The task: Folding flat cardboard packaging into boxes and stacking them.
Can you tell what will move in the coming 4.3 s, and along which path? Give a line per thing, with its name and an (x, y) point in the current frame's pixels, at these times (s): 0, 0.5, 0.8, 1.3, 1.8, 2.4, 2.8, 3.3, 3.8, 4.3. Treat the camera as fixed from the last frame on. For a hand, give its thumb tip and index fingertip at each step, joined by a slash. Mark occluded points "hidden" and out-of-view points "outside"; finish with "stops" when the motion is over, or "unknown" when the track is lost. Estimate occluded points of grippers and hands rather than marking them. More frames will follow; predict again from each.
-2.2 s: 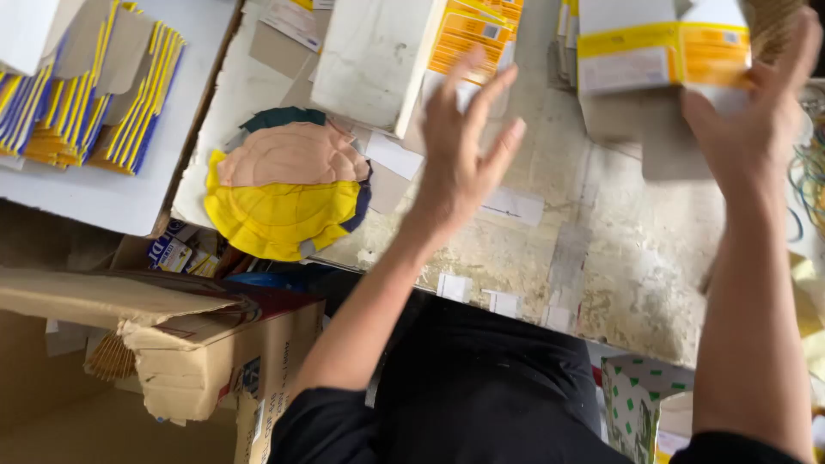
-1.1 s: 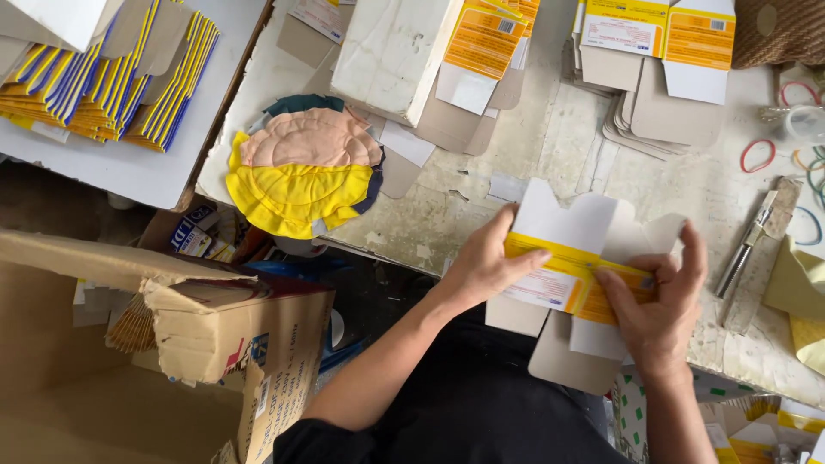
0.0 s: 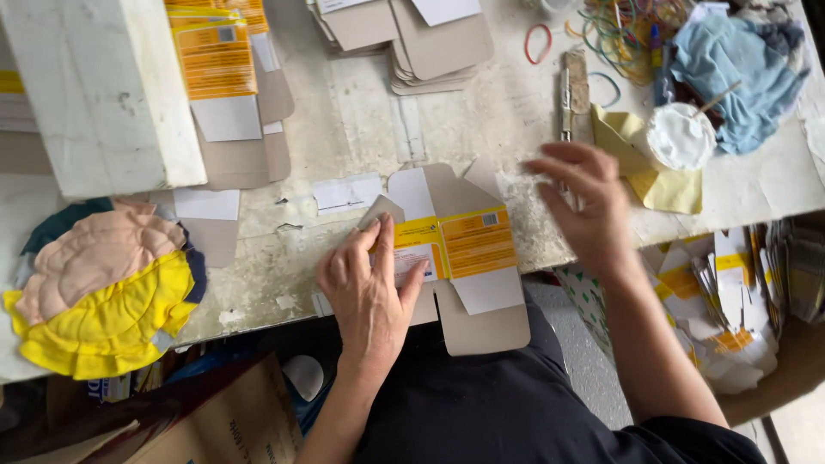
white rectangular block: (110, 93) (110, 93) (110, 93) (110, 93) (110, 93) (110, 93) (110, 93) (110, 93) (97, 79) (110, 91)
yellow and white carton: (445, 253) (444, 258) (444, 257) (444, 259) (441, 272) (451, 290) (421, 278) (358, 216) (241, 83) (222, 69)
yellow and white carton: (406, 19) (406, 19) (406, 19) (406, 19) (406, 19) (406, 19) (406, 19) (406, 19) (406, 19) outside
left hand: (426, 262)/(383, 219) (429, 266)/(386, 222) (429, 268)/(382, 234) (411, 265)/(378, 244) (411, 261)/(406, 233) (394, 263)/(397, 263) (387, 251)/(376, 220) (279, 205)/(271, 175) (158, 128)/outside (199, 116)/(92, 59)
right hand: (538, 188)/(528, 168) (527, 192)/(485, 179) (479, 193)/(456, 178) (462, 222)/(459, 183) (466, 230)/(487, 169) (479, 211)/(490, 155) (415, 206)/(401, 162) (405, 161)/(414, 78) (288, 35)/outside (412, 19)/outside

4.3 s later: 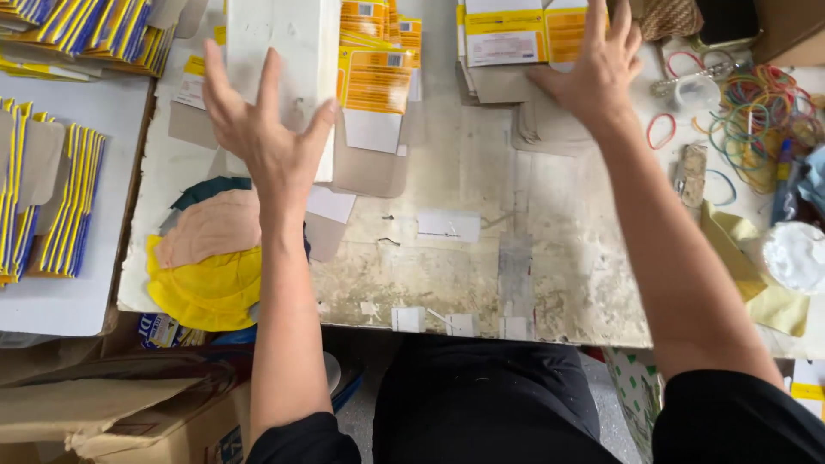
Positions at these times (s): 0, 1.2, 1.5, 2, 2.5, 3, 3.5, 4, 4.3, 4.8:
yellow and white carton: (547, 41) (533, 285) (552, 298) (533, 289) (532, 288) (529, 284) (536, 303) (541, 318) (543, 336) (523, 325)
left hand: (342, 120)/(279, 58) (490, 262)/(478, 232) (506, 272)/(483, 211) (495, 281)/(481, 239) (518, 299)/(483, 241) (523, 295)/(486, 257) (499, 289)/(487, 272) (493, 291)/(498, 289) (504, 304)/(510, 304) (502, 295)/(502, 252)
right hand: (539, 70)/outside (559, 268)/(626, 213) (586, 275)/(659, 205) outside/(813, 247) (632, 246)/(602, 238) (531, 259)/(497, 230) (584, 268)/(647, 217) (643, 329)/(689, 260) (609, 262)/(650, 207) (519, 255)/(520, 213)

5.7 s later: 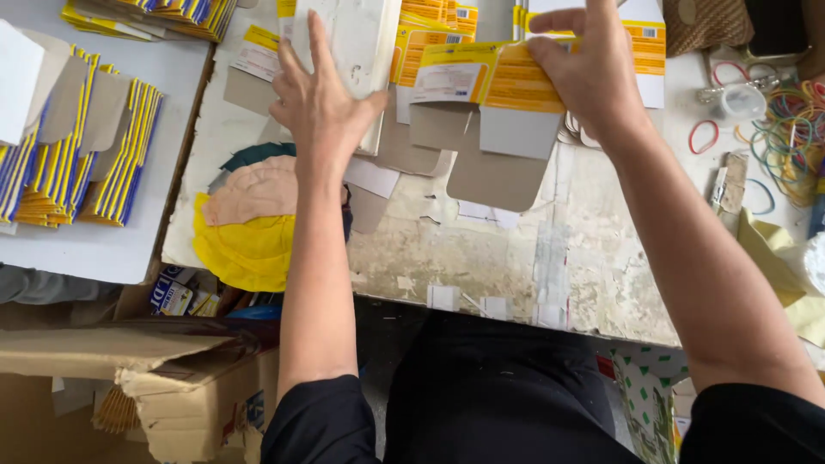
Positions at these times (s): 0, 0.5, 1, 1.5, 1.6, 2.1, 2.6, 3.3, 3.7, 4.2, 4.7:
white rectangular block: (346, 58) (347, 63) (356, 77) stops
yellow and white carton: (490, 93) (425, 82) stops
yellow and white carton: (638, 52) (638, 52) (631, 97) (587, 286) (596, 294) (565, 294) (572, 278) (561, 292) (559, 291) (555, 294) (573, 306)
left hand: (386, 98)/(309, 14) (386, 107)/(336, 26) (441, 146)/(395, 90) (549, 259)/(555, 254) (566, 271)/(563, 271) (507, 268)/(487, 211) (503, 256)/(505, 207) (537, 306)/(509, 242) (538, 305)/(505, 250) (518, 286)/(503, 265) (527, 278)/(530, 270)
right hand: (538, 46)/outside (457, 52)/outside (638, 141)/(742, 64) (652, 291)/(687, 241) (642, 263)/(677, 216) (573, 284)/(637, 228) (818, 295)/(819, 261) (649, 265)/(618, 243) (618, 249)/(595, 239) (568, 283)/(592, 234) (593, 287)/(629, 241)

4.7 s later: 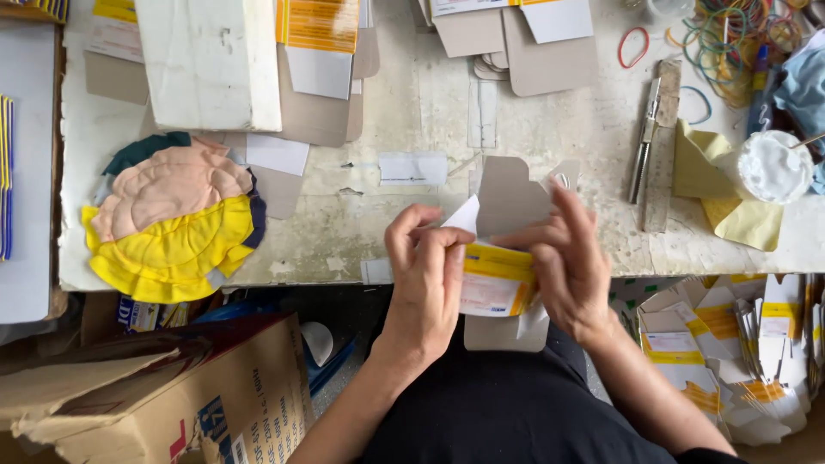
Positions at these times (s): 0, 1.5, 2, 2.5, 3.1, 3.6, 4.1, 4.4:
white rectangular block: (209, 64) (209, 64) (201, 49) (220, 65) stops
yellow and white carton: (503, 273) (402, 82) (300, 36) (320, 30) stops
yellow and white carton: (513, 15) (513, 15) (513, 15) (536, 33) (521, 261) (504, 251) (494, 249) (494, 249)
left hand: (457, 249)/(460, 239) (276, 61)/(161, 5) (262, 78)/outside (407, 119)/(360, 62) (494, 218)/(482, 257) (466, 238)/(440, 178) (452, 230)/(446, 175) (483, 256)/(445, 204)
right hand: (530, 243)/(557, 189) (451, 37)/outside outside (554, 69)/outside (577, 213)/(623, 153) (541, 228)/(611, 157) (793, 226)/(772, 194) (614, 201)/(604, 176)

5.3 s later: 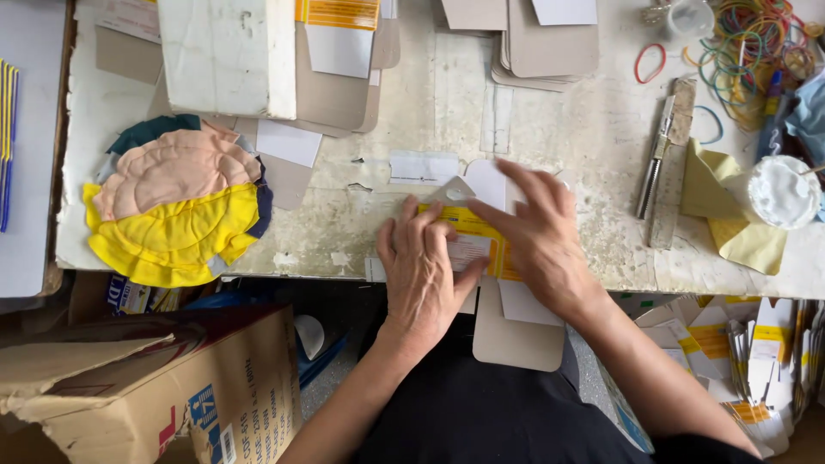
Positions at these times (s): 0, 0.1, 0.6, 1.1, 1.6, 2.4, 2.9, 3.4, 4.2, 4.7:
yellow and white carton: (492, 253) (497, 254) (511, 276) (506, 282) (470, 279) (475, 266) (475, 257) (476, 257) (499, 236) (409, 227)
left hand: (483, 260)/(447, 228) (477, 263)/(440, 232) (483, 261)/(485, 224) (456, 240)/(458, 233) (425, 254)/(427, 232) (190, 325)/(174, 210) (233, 286)/(226, 235) (205, 331)/(200, 272) (251, 397)/(197, 238) (370, 206)/(381, 206)
right hand: (508, 221)/(472, 200) (518, 232)/(504, 196) (560, 237)/(600, 185) (558, 225)/(578, 174) (493, 212)/(492, 172) (490, 197)/(487, 156) (490, 190)/(490, 147) (495, 190)/(495, 146) (536, 152)/(544, 100) (434, 120)/(420, 58)

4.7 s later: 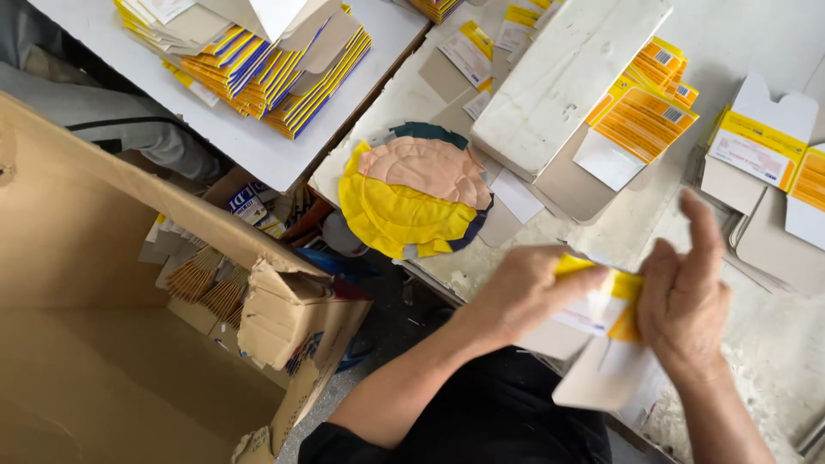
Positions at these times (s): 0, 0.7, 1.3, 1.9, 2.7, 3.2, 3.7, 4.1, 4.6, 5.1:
white rectangular block: (574, 75) (574, 75) (578, 65) (554, 91) stops
yellow and white carton: (606, 309) (653, 260) (646, 127) (639, 117) stops
yellow and white carton: (789, 170) (789, 170) (789, 170) (797, 198) (670, 391) (667, 403) (661, 396) (653, 398) stops
left hand: (599, 276)/(588, 278) (602, 268)/(617, 217) (573, 109)/(541, 11) (612, 124)/(606, 46) (670, 349)/(629, 366) (621, 355)/(624, 284) (601, 341)/(630, 305) (623, 394)/(623, 323) (615, 393)/(625, 325) (625, 392)/(606, 344)
right hand: (670, 243)/(700, 197) (698, 286)/outside (698, 126)/(815, 69) (773, 228)/outside (770, 382)/(722, 324) (690, 404)/(820, 393) outside (762, 425)/(758, 387) outside/(816, 451) (777, 421)/(818, 390)

